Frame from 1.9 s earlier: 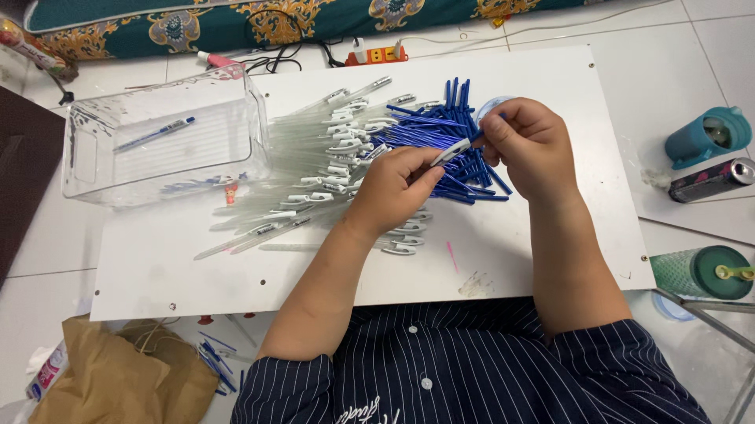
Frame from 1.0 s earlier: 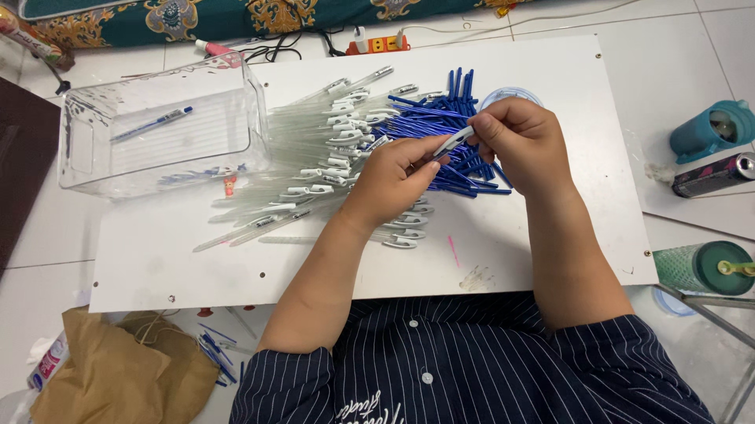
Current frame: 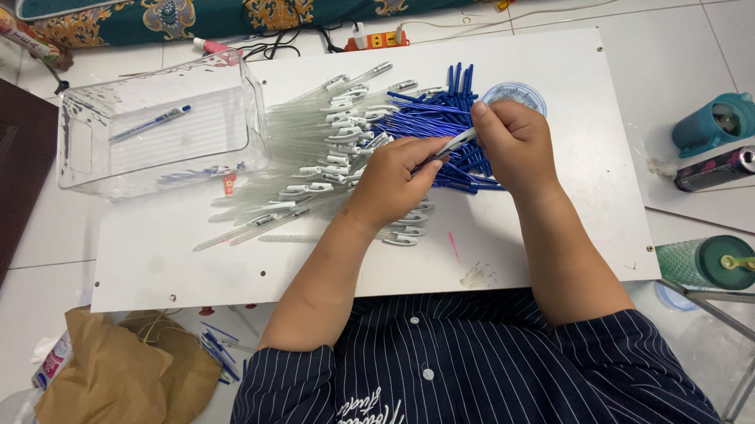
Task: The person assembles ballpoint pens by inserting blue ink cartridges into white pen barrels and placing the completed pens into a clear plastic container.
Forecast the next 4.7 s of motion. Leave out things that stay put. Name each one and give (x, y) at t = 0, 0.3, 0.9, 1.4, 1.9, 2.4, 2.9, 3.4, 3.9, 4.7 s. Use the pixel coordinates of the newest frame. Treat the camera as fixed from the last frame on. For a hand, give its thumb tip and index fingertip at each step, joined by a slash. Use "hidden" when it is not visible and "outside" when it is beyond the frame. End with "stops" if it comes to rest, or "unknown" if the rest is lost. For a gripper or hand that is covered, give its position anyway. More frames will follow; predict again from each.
clear pen with white clip and blue top: (452, 144) (451, 145) (452, 143) (450, 144) (450, 144) (450, 142) (204, 99) (205, 124) (206, 151) (206, 151)
clear pen barrel with white clip: hidden hidden hidden hidden hidden hidden hidden (258, 168) (305, 163) (414, 126)
left hand: (436, 163)/(453, 137) (436, 162)/(453, 136) (438, 163)/(451, 138) (439, 164)/(453, 136) (439, 163)/(453, 136) (438, 162)/(451, 135) (189, 121)/(202, 97) (273, 156)/(282, 147) (298, 165)/(303, 163) (404, 126)/(417, 112)
right hand: (480, 102)/(477, 138) (478, 102)/(476, 143) (486, 99)/(482, 142) (483, 104)/(477, 126) (484, 102)/(477, 131) (484, 105)/(479, 126) (561, 71)/(548, 88) (532, 81)/(528, 100) (517, 105)/(516, 97) (512, 107)/(511, 105)

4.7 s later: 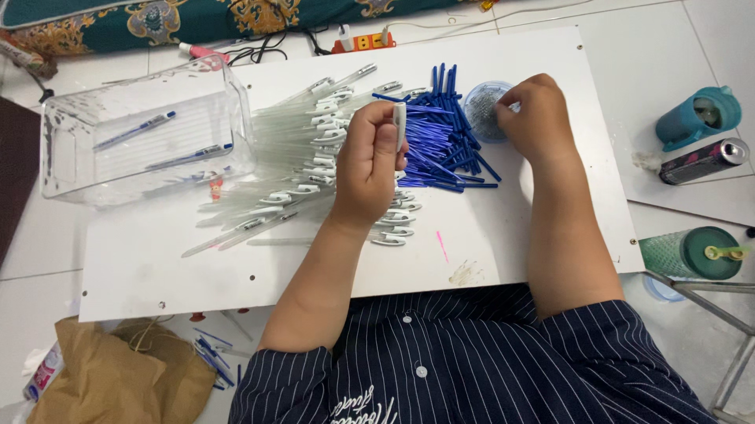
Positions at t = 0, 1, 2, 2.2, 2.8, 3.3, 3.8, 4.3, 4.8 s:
clear pen barrel with white clip: (399, 127) (434, 157) (387, 116) (384, 115) (405, 125) (443, 157) (434, 145) (426, 127) (422, 124)
thin blue ink cartridge: hidden hidden hidden hidden (486, 112) (505, 109) hidden hidden hidden
short dark blue pen plunger: hidden hidden hidden hidden hidden (488, 167) (488, 167) (491, 163) (455, 84)
left hand: (388, 128)/(401, 113) (433, 162)/(460, 155) (392, 119)/(404, 123) (387, 119)/(403, 112) (405, 129)/(424, 120) (438, 164)/(457, 154) (430, 152)/(450, 140) (419, 138)/(430, 114) (417, 137)/(424, 128)
right hand: (498, 106)/(497, 104) (459, 110)/(453, 126) (455, 124)/(454, 115) (440, 145)/(447, 134) (504, 84)/(498, 90) (561, 54)/(547, 75) (495, 107)/(481, 86) (508, 170)/(508, 161) (477, 76)/(474, 70)

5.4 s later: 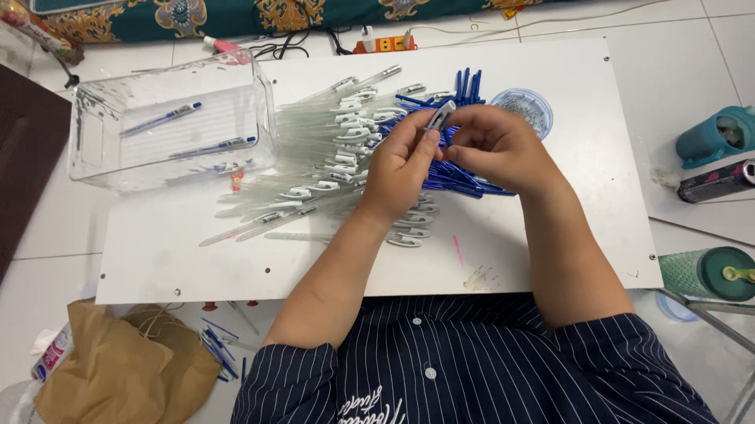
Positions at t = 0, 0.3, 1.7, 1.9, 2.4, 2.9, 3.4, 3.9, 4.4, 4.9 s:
clear pen barrel with white clip: (436, 120) (448, 127) (464, 132) (464, 133) (463, 133) (462, 128) (461, 132) (463, 132) (210, 110) (213, 161)
short dark blue pen plunger: (448, 138) (505, 95) (498, 101) (489, 109) (487, 106) (484, 103) hidden hidden hidden hidden
left hand: (431, 132)/(441, 116) (444, 140)/(454, 126) (453, 151)/(465, 132) (451, 157)/(464, 141) (451, 157)/(460, 140) (451, 151)/(461, 133) (448, 154)/(459, 138) (451, 155)/(460, 139) (179, 129)/(209, 112) (250, 198)/(236, 191)
right hand: (451, 154)/(448, 130) (501, 103)/(491, 102) (502, 99)/(499, 88) (494, 106)/(487, 105) (490, 109)/(483, 111) (494, 97)/(485, 105) (489, 106)/(479, 107) (491, 97)/(483, 110) (620, 76)/(599, 90) (589, 79)/(580, 92)

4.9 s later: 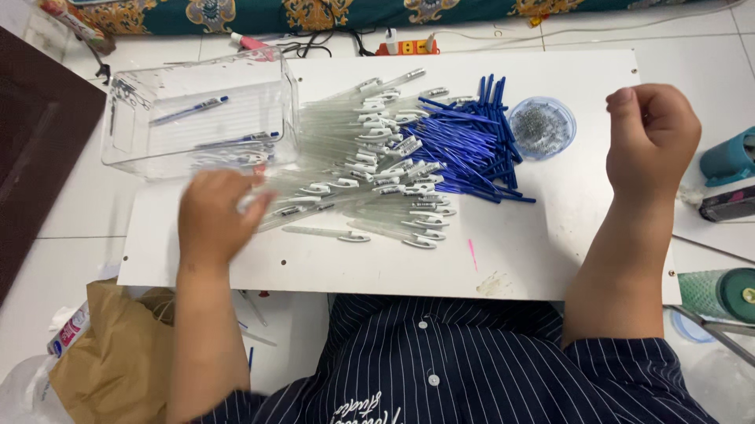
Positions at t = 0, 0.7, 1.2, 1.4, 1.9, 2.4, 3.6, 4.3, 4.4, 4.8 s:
clear pen barrel with white clip: (327, 233) (327, 233) (343, 235) (340, 236) (350, 178) (389, 82) (416, 97) (429, 105) (430, 107) (413, 97)
left hand: (274, 193)/(261, 186) (292, 243)/(313, 225) (312, 238)/(327, 234) (311, 237)/(324, 232) (341, 192)/(346, 181) (379, 110)/(379, 98) (393, 119)/(396, 107) (402, 127)/(407, 115) stops
right hand: (623, 92)/(613, 105) (586, 103)/(581, 114) (559, 128)/(558, 111) (551, 127)/(549, 115) (558, 114)/(561, 109) (553, 113)/(557, 109) (553, 111)/(556, 118) (539, 139)/(541, 129) (534, 137)/(535, 128) (558, 102)/(555, 96)

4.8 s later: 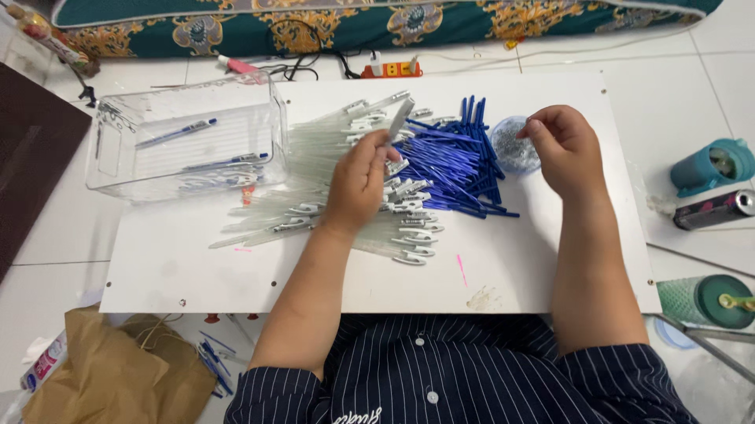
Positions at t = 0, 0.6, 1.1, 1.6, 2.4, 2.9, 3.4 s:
clear pen barrel with white clip: (396, 124) (423, 151) (427, 154) (425, 146) (390, 124) (395, 126) (402, 135)
thin blue ink cartridge: hidden hidden hidden hidden (446, 134) (449, 136) (485, 116)
left hand: (384, 151)/(395, 140) (399, 158)/(410, 147) (403, 161)/(414, 151) (406, 166)/(410, 153) (377, 142)/(381, 131) (381, 145)/(385, 133) (386, 149)/(392, 138)
right hand: (533, 123)/(530, 117) (470, 137)/(466, 130) (462, 149)/(464, 138) (446, 144)/(452, 122) (479, 144)/(477, 136) (479, 141)/(478, 136) (542, 100)/(533, 105)

